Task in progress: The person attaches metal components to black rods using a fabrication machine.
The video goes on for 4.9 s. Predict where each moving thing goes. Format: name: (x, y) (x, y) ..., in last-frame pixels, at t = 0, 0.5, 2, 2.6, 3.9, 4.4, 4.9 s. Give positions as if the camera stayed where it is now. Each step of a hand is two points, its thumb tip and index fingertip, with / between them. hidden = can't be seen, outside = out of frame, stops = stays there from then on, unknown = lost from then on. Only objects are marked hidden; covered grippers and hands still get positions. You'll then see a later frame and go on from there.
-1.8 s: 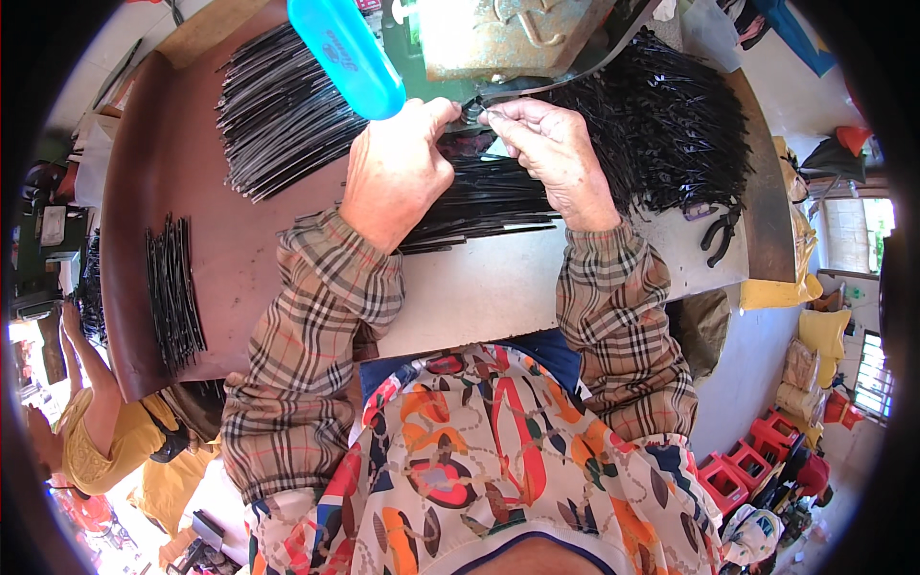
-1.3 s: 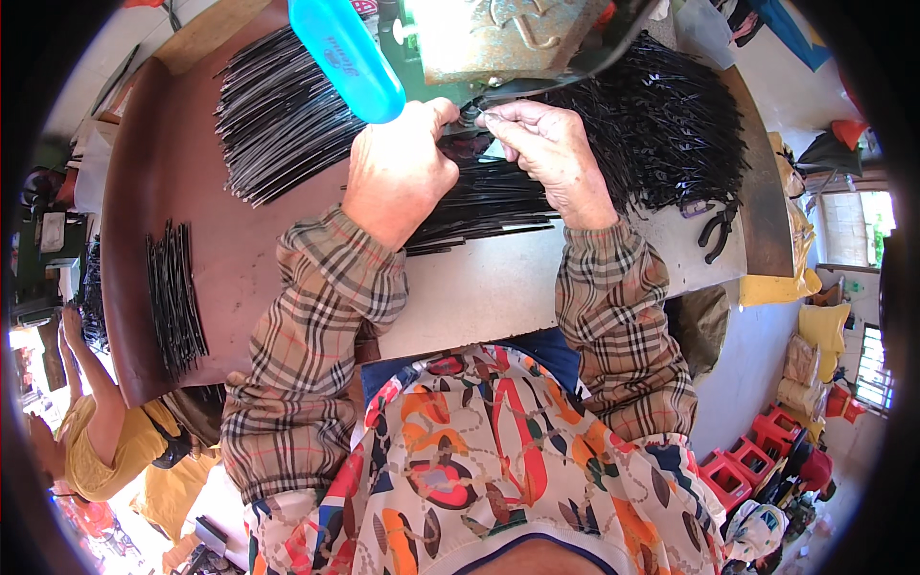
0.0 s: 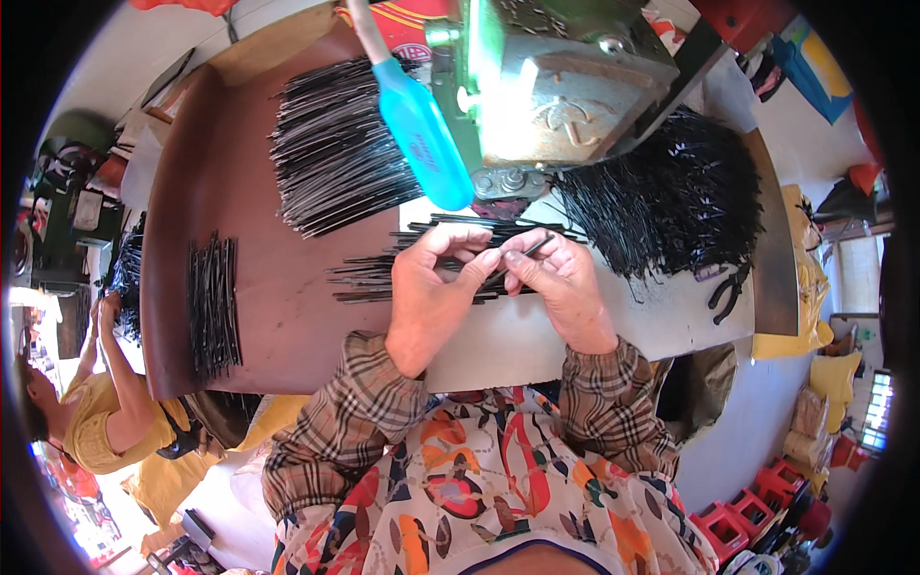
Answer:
black channel rod: hidden hidden (494, 205) (496, 208) (501, 189) (509, 183) (510, 183)
short black strut: (530, 252) (510, 290) (536, 232) (535, 231) (534, 217) stops
left hand: (492, 256)/(487, 240) (482, 253)/(477, 251) (483, 219)/(494, 197) (485, 222)/(495, 201) (486, 211)/(506, 186) (477, 231)/(505, 184) (476, 225)/(504, 184)
right hand: (513, 257)/(504, 252) (500, 293)/(498, 293) (528, 217)/(518, 211) (526, 215)/(517, 209) (525, 201)/(516, 193) (536, 199)/(520, 205) (529, 199)/(518, 201)

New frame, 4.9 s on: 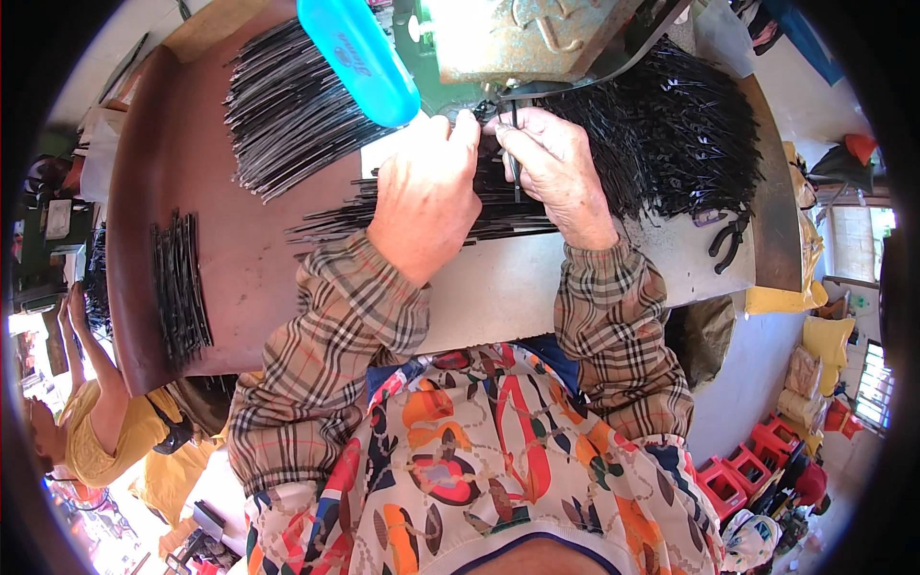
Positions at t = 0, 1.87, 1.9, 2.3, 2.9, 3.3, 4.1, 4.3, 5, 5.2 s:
black channel rod: (480, 116) (471, 101) (471, 102) (468, 104) (465, 130) (491, 248) (450, 230) (446, 234) stops
short black strut: (516, 151) (548, 105) (548, 106) (545, 109) (532, 128) (502, 266) (465, 162) (452, 149) stops
left hand: (445, 165)/(473, 117) (448, 111)/(459, 112) (446, 114)/(458, 113) (456, 95)/(459, 95) (432, 139)/(432, 130) (417, 217)/(422, 213) (468, 175)/(470, 145) (476, 164)/(476, 134) stops
right hand: (503, 133)/(492, 137) (546, 98)/(543, 98) (547, 98)/(544, 97) (544, 97)/(540, 98) (551, 126)/(544, 122) (533, 300)/(525, 273) (559, 136)/(560, 121) (503, 158)/(514, 140) (483, 149)/(480, 150) (483, 149)/(479, 153)

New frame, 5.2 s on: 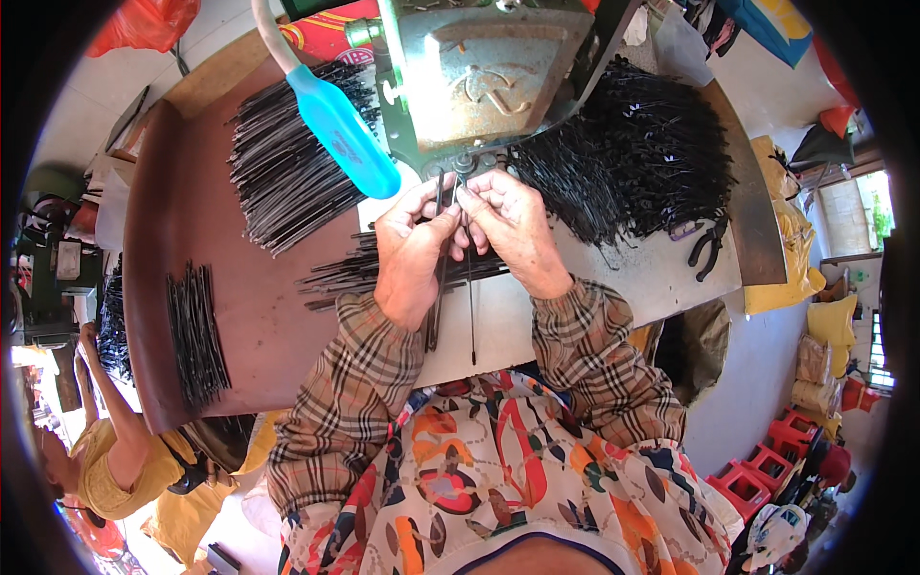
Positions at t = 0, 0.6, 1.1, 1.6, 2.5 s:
black channel rod: (437, 276) (448, 254) (447, 264) (441, 275) (451, 251)
short black strut: (440, 201) (449, 174) (447, 176) (437, 198) (440, 187)
thin black wire rod: (470, 273) (479, 259) (478, 262) (483, 263) (464, 250)
left hand: (457, 208)/(457, 181) (464, 184)/(465, 161) (463, 187)/(462, 163) (451, 243)/(457, 228) (457, 225)/(464, 214)
right hand: (465, 196)/(462, 199) (473, 168)/(467, 175) (471, 165)/(466, 175) (470, 166)/(472, 178) (466, 167)/(463, 172)

